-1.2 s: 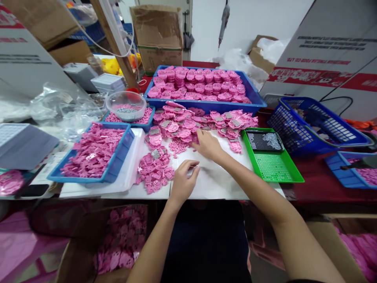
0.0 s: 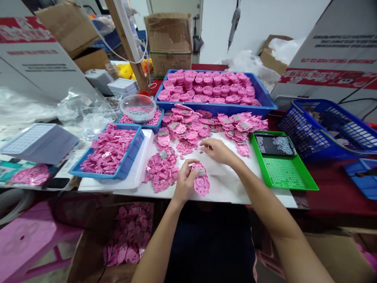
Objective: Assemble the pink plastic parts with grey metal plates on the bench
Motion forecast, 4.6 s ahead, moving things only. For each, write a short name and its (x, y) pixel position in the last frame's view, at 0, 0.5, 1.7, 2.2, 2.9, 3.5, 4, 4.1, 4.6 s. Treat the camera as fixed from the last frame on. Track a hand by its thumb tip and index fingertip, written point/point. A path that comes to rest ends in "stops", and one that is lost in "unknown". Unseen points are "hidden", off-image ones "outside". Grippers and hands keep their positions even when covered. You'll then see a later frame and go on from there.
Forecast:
pink plastic shell with grey plate: (201, 180) (195, 173) (195, 167) (193, 164) (197, 172) (194, 173) stops
left hand: (170, 167)/(170, 162) (166, 163)/(163, 155) (165, 162)/(160, 156) (166, 163)/(160, 156) (175, 165)/(172, 163) stops
right hand: (174, 147)/(172, 148) (169, 150)/(169, 152) (171, 153)/(168, 155) (175, 152)/(173, 155) (171, 158)/(168, 158) (169, 158)/(169, 161) (168, 159)/(170, 162) (167, 160)/(171, 162) (164, 158)/(170, 161)

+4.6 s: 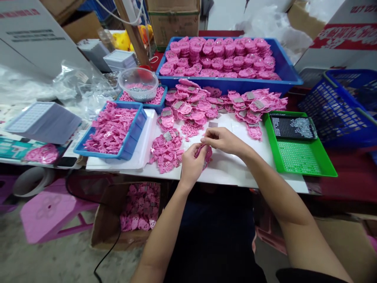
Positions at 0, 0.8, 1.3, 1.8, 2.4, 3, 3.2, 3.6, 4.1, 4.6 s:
left hand: (179, 145)/(180, 146) (183, 147)/(183, 149) (181, 146)/(182, 149) (180, 145)/(182, 147) (181, 147)/(182, 150) (181, 146)/(181, 147) (180, 145)/(178, 144) (166, 141)/(171, 140) stops
right hand: (172, 140)/(179, 144) (174, 140)/(182, 142) (150, 137)/(146, 137) (180, 124)/(172, 125) (181, 144)/(181, 138) (181, 140)/(181, 134) (186, 134)/(187, 128) (180, 142)/(178, 134) (177, 146)/(170, 139) (177, 147)/(169, 140)

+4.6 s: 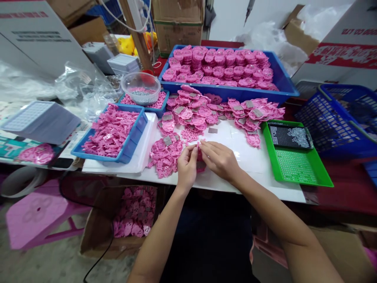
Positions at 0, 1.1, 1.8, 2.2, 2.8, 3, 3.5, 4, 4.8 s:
pink plastic shell with grey plate: (200, 158) (199, 158) (202, 153) (205, 157) (204, 163) (204, 164) (237, 134) (295, 107) hidden
left hand: (169, 147)/(172, 147) (167, 148)/(170, 146) (171, 153)/(173, 145) (174, 155)/(177, 149) (169, 152)/(161, 142) (171, 152)/(156, 139) (184, 158)/(177, 146) (183, 158)/(184, 155) (182, 156)/(183, 155)
right hand: (176, 153)/(169, 146) (177, 155)/(168, 149) (177, 153)/(172, 146) (180, 153)/(176, 152) (181, 151)/(175, 150) (181, 153)/(176, 153) (210, 120)/(209, 124) (250, 92)/(247, 94) (208, 111)/(213, 101)

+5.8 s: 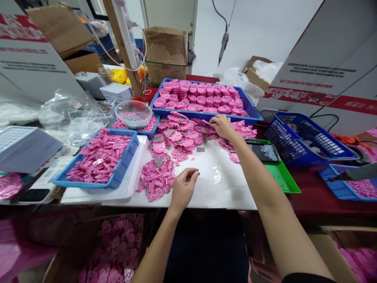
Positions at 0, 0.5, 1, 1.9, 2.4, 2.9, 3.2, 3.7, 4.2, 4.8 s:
pink plastic shell with grey plate: hidden (188, 173) (190, 176) (182, 173) (185, 168) (191, 171) (189, 173) (190, 177) (193, 186) (195, 188)
left hand: (169, 172)/(170, 171) (156, 166)/(158, 159) (166, 169)/(162, 164) (158, 168)/(146, 166) (164, 169)/(153, 160) (172, 172)/(165, 159) (169, 171)/(163, 162) (169, 169)/(164, 168) (173, 178)/(172, 177) (178, 184)/(178, 180)
right hand: (184, 124)/(181, 124) (173, 182)/(166, 187) (162, 154)/(159, 156) (165, 162)/(165, 161) (166, 163)/(165, 162) (168, 159)/(167, 159) (167, 160)/(165, 161) (161, 166)/(166, 168) (155, 160)/(154, 161) (143, 178)/(143, 175)

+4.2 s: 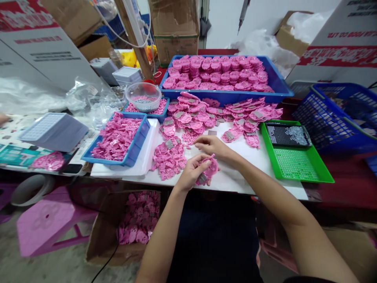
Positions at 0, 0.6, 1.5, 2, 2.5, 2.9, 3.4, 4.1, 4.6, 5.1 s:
pink plastic shell with grey plate: (207, 171) (209, 172) (196, 158) (196, 158) (198, 156) (198, 158) (198, 159) (195, 154) stops
left hand: (184, 161)/(184, 161) (189, 167)/(190, 164) (166, 147)/(166, 147) (165, 147)/(165, 147) (164, 147)/(166, 146) (163, 149)/(161, 144) (163, 150)/(161, 146) (165, 150)/(167, 147) stops
right hand: (166, 144)/(165, 144) (154, 160)/(154, 159) (182, 137)/(183, 135) (180, 146)/(181, 145) (175, 146)/(170, 143) (172, 150)/(165, 147) (172, 151)/(166, 149) (170, 148)/(165, 144) (170, 150)/(165, 148) (171, 151)/(165, 146)

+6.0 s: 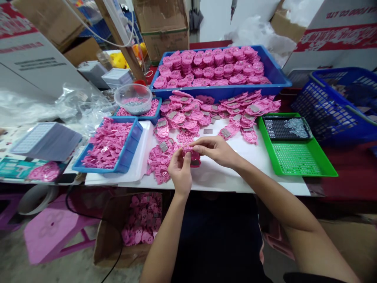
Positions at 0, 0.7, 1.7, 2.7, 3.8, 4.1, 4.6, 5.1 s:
pink plastic shell with grey plate: (192, 156) (186, 158) (270, 102) hidden hidden hidden hidden hidden
pink plastic shell with grey plate: hidden hidden hidden (217, 104) (193, 151) (191, 155) (194, 154) (187, 154)
left hand: (160, 152)/(156, 148) (160, 156)/(157, 152) (181, 159)/(184, 159) (179, 157)/(182, 157) (164, 153)/(156, 142) (164, 154)/(155, 144) (169, 155)/(160, 146) (159, 154)/(147, 146)
right hand: (165, 148)/(160, 147) (166, 155)/(162, 157) (237, 98)/(233, 97) (186, 110)/(186, 111) (172, 141)/(165, 141) (164, 141)/(162, 143) (168, 146)/(166, 147) (175, 153)/(170, 152)

